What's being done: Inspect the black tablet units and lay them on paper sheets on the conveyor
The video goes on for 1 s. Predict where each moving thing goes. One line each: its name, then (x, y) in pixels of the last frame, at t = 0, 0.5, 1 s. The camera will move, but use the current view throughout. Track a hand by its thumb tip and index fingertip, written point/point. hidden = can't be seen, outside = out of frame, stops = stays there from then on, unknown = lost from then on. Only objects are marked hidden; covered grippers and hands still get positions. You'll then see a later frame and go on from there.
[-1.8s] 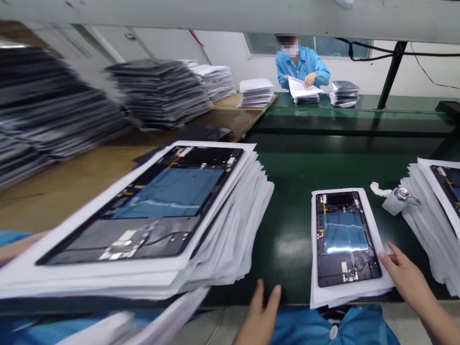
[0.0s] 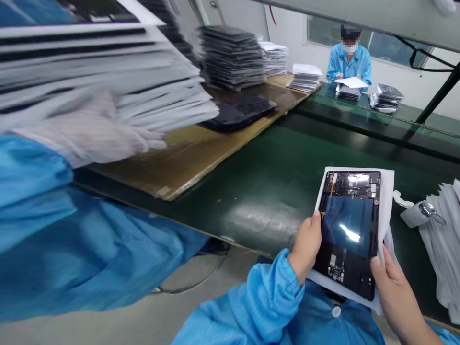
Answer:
black tablet unit: (348, 230) (314, 219) (286, 210)
white paper sheet: (385, 216) (331, 255) (316, 223)
right hand: (372, 255)/(369, 241) (352, 272)/(347, 273) (362, 260)/(357, 261)

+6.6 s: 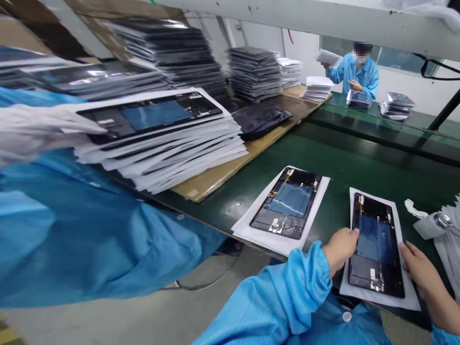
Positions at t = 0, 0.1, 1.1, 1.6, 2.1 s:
black tablet unit: hidden (373, 242) (348, 232) (341, 240) (334, 248)
white paper sheet: (406, 278) (406, 278) (385, 250) (344, 264) (365, 272)
right hand: (399, 243)/(404, 241) (399, 244)/(404, 243) (389, 249)/(379, 246) (371, 266)/(364, 266) (368, 262)/(361, 264)

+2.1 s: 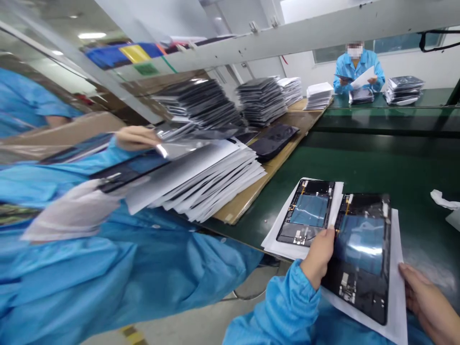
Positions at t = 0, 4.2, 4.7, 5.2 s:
black tablet unit: (359, 251) (305, 209) stops
white paper sheet: (395, 273) (333, 204) stops
black tablet unit: hidden outside outside (384, 236)
white paper sheet: hidden outside (401, 185) (345, 228)
left hand: (334, 227)/(340, 238) outside (437, 214)/(415, 197) (350, 228)/(350, 220)

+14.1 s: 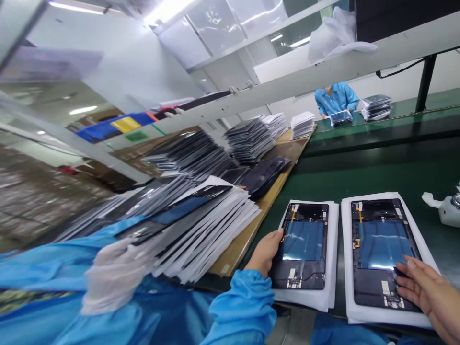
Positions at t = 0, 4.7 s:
white paper sheet: (331, 254) (268, 271)
black tablet unit: (385, 249) (333, 275)
white paper sheet: (348, 259) (394, 266)
left hand: (285, 227)/(287, 236) (324, 243)/(331, 249)
right hand: (404, 260)/(402, 259) (390, 253)/(398, 243)

